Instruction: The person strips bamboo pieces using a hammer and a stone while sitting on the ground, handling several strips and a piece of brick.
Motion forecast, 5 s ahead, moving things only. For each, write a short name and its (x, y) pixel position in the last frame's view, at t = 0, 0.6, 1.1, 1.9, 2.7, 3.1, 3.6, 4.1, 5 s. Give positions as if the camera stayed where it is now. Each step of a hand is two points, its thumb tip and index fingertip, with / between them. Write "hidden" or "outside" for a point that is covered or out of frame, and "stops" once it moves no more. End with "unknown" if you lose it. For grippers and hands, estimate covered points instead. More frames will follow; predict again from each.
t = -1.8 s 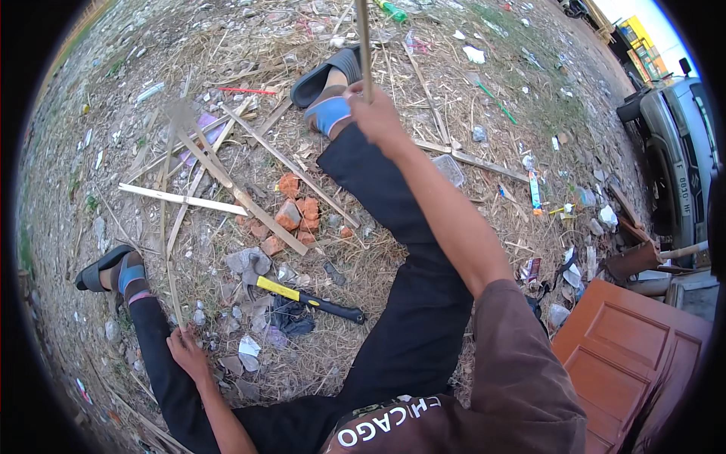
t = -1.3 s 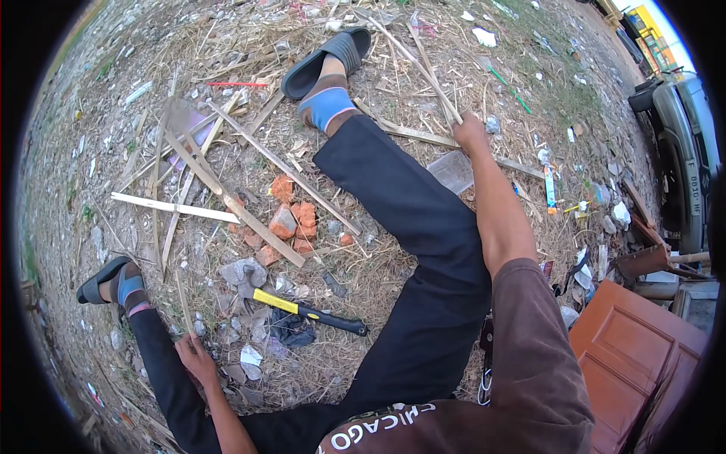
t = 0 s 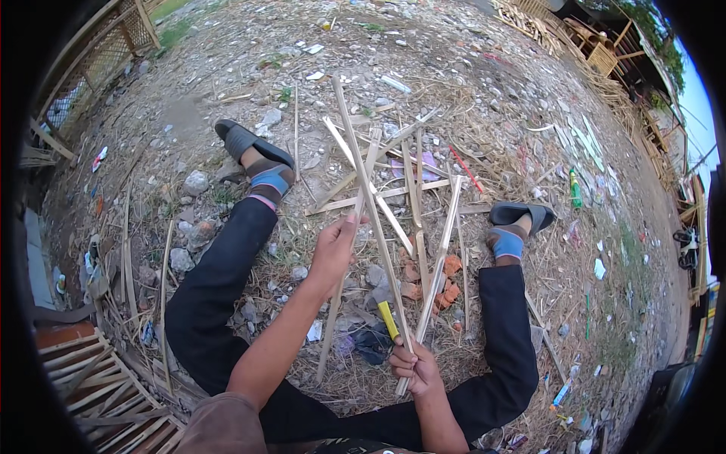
pale thin bamboo strip: (351, 241) (345, 261) (320, 248) (306, 240) (307, 265) (311, 258) (301, 269) (326, 266) (337, 293)
brownish flat bamboo strip: (371, 207) (366, 222) (351, 213) (344, 230) (341, 247) (333, 254) (330, 264) (342, 276) (351, 298)
thick split bamboo strip: (438, 272) (431, 270) (483, 250) (468, 258) (416, 257) (405, 260) (389, 250) (586, 265) (560, 309)
left hand: (348, 214)/(363, 223) (359, 216)/(368, 225) (315, 204)/(335, 212) (299, 198)/(317, 204) (312, 199)/(322, 205) (314, 202)/(319, 207) (295, 201)/(303, 199) (342, 223)/(345, 225) (365, 266)/(363, 271)
right hand: (412, 335)/(399, 341) (399, 336)/(384, 345) (401, 340)/(394, 343) (391, 345)/(384, 348) (380, 346)/(372, 355) (373, 349)/(367, 356) (379, 342)/(372, 345) (559, 311)/(564, 307) (384, 332)/(393, 321)

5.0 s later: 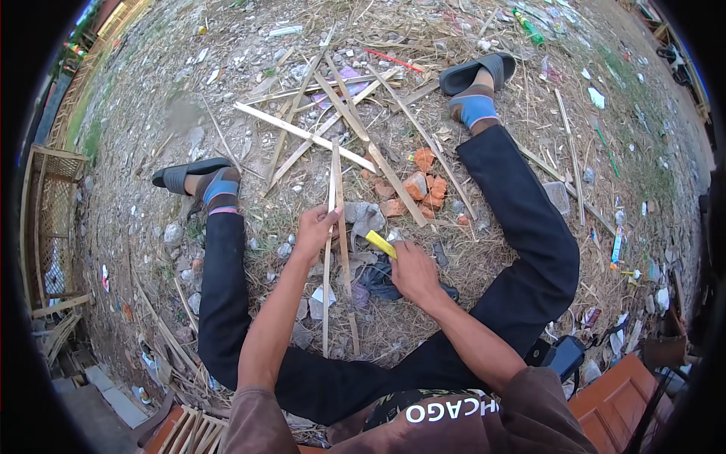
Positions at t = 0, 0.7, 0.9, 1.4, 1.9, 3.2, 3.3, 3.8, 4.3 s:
pale thin bamboo strip: (329, 250) (325, 242) (319, 240) (298, 233) (287, 154) (334, 254) (335, 255) (326, 248) (339, 259)
brownish flat bamboo strip: (344, 247) (342, 242) (335, 236) (334, 232) (413, 73) (342, 211) (347, 205) (354, 193) (383, 244)
hammer with yellow and black handle: (399, 257) (417, 256) stops
left hand: (339, 210)/(342, 214) (337, 194)/(340, 197) (324, 185)/(329, 188) (285, 164)/(295, 161) (298, 168)/(298, 166) (334, 264)/(327, 250) (335, 265)/(328, 251) (327, 257)/(322, 245) (340, 267)/(333, 256)
right hand: (393, 263)/(397, 247) (346, 273)/(357, 243) (348, 277)/(353, 245) (372, 266)/(352, 261) (408, 114)/(402, 79) (359, 226)/(349, 198) (356, 222)/(347, 195) (361, 210)/(356, 183) (392, 256)/(388, 235)

